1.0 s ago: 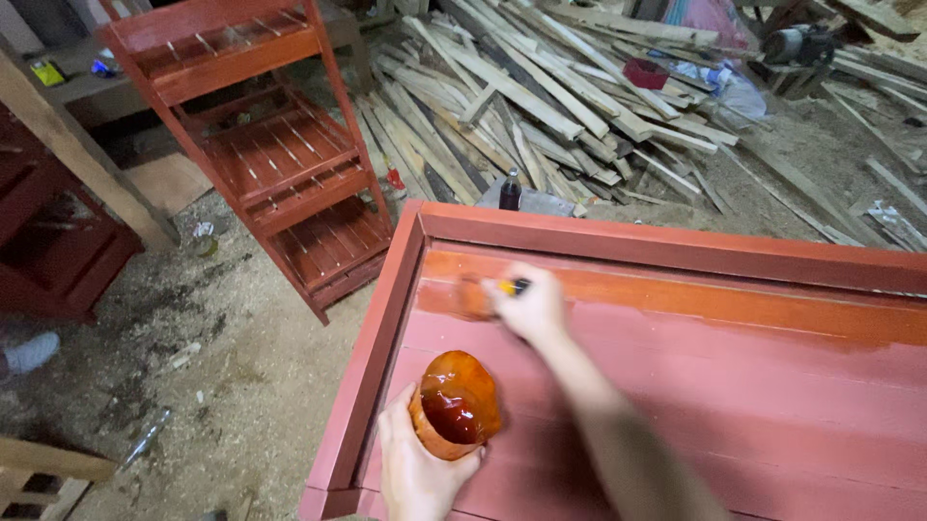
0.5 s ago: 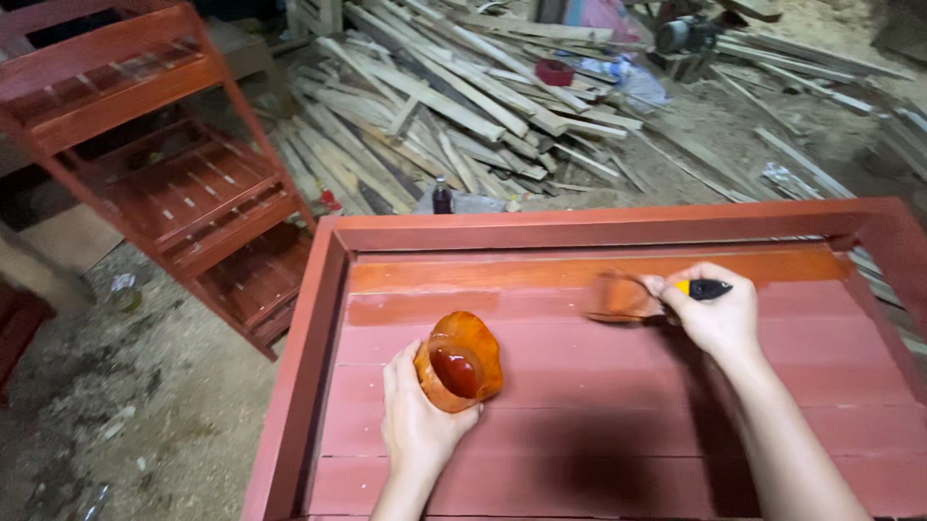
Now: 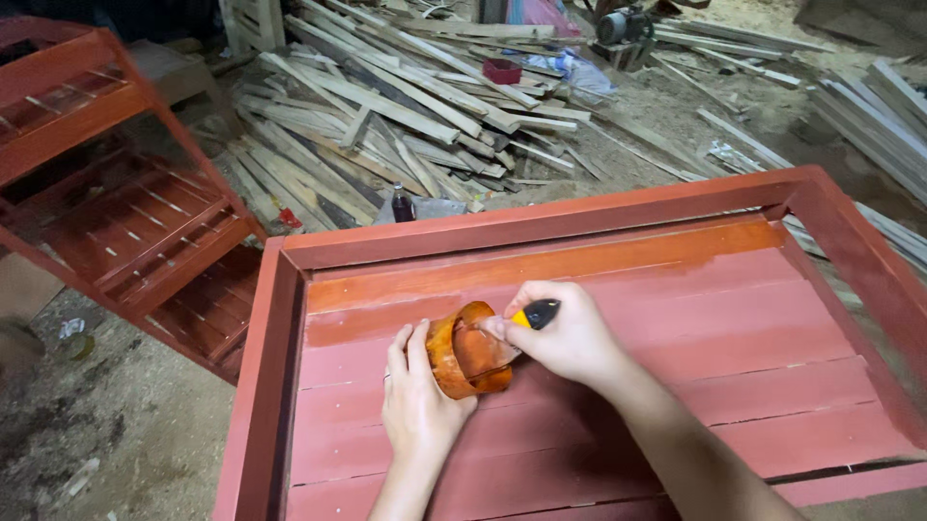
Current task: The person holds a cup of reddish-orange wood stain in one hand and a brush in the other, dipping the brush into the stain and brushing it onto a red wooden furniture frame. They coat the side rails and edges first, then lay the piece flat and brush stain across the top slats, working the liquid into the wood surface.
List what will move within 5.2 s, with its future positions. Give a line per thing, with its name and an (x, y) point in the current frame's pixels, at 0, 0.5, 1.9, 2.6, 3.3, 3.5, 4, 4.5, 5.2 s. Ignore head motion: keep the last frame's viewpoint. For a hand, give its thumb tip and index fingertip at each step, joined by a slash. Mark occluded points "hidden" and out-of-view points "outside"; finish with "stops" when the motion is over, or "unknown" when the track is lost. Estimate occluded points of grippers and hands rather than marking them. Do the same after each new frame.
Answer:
orange stained plastic cup: (469, 352) (463, 337) (405, 373) (424, 366) (459, 354) (484, 347) (518, 338) (540, 334) (558, 335)
paintbrush with black and yellow handle: (505, 331) (576, 294) (609, 325) (729, 303) (782, 290) (720, 297) (769, 290) (797, 287) (667, 344)
left hand: (472, 395)/(423, 318) (484, 379)/(419, 319) (435, 418)/(365, 356) (453, 412)/(387, 350) (491, 398)/(423, 341) (516, 389)/(449, 332) (547, 383)/(483, 322) (569, 376)/(503, 316) (584, 378)/(520, 315)
right hand: (493, 325)/(507, 325) (588, 278)/(593, 284) (612, 333)/(614, 337) (726, 307)/(728, 299) (774, 291)/(775, 286) (707, 324)/(710, 306) (757, 300)/(755, 290) (789, 291)/(793, 277) (679, 370)/(674, 350)

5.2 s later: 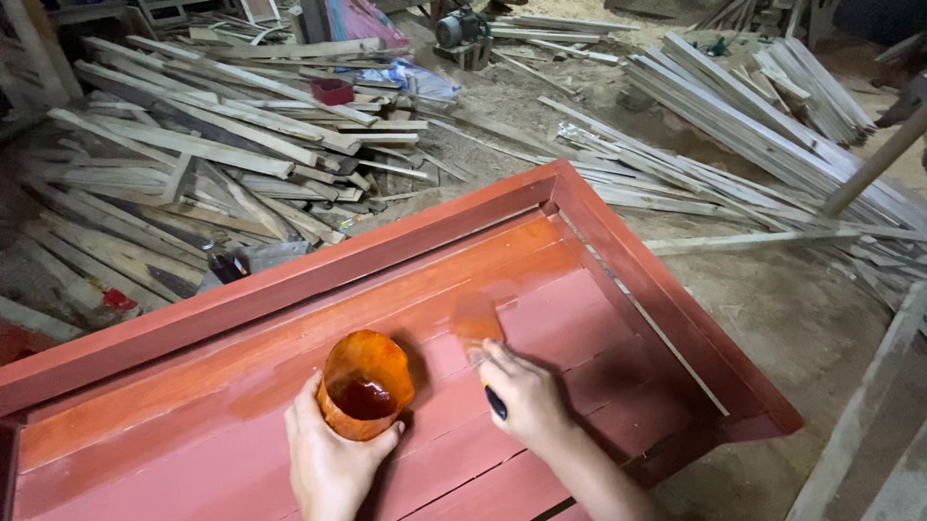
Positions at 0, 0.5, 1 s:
orange stained plastic cup: (365, 384) (348, 393) (339, 396)
paintbrush with black and yellow handle: (485, 355) (493, 353) (586, 278)
left hand: (401, 422)/(317, 374) (387, 434)/(303, 385) (379, 438)/(293, 388)
right hand: (502, 377)/(491, 360) (504, 379)/(493, 360) (584, 283)/(588, 281)

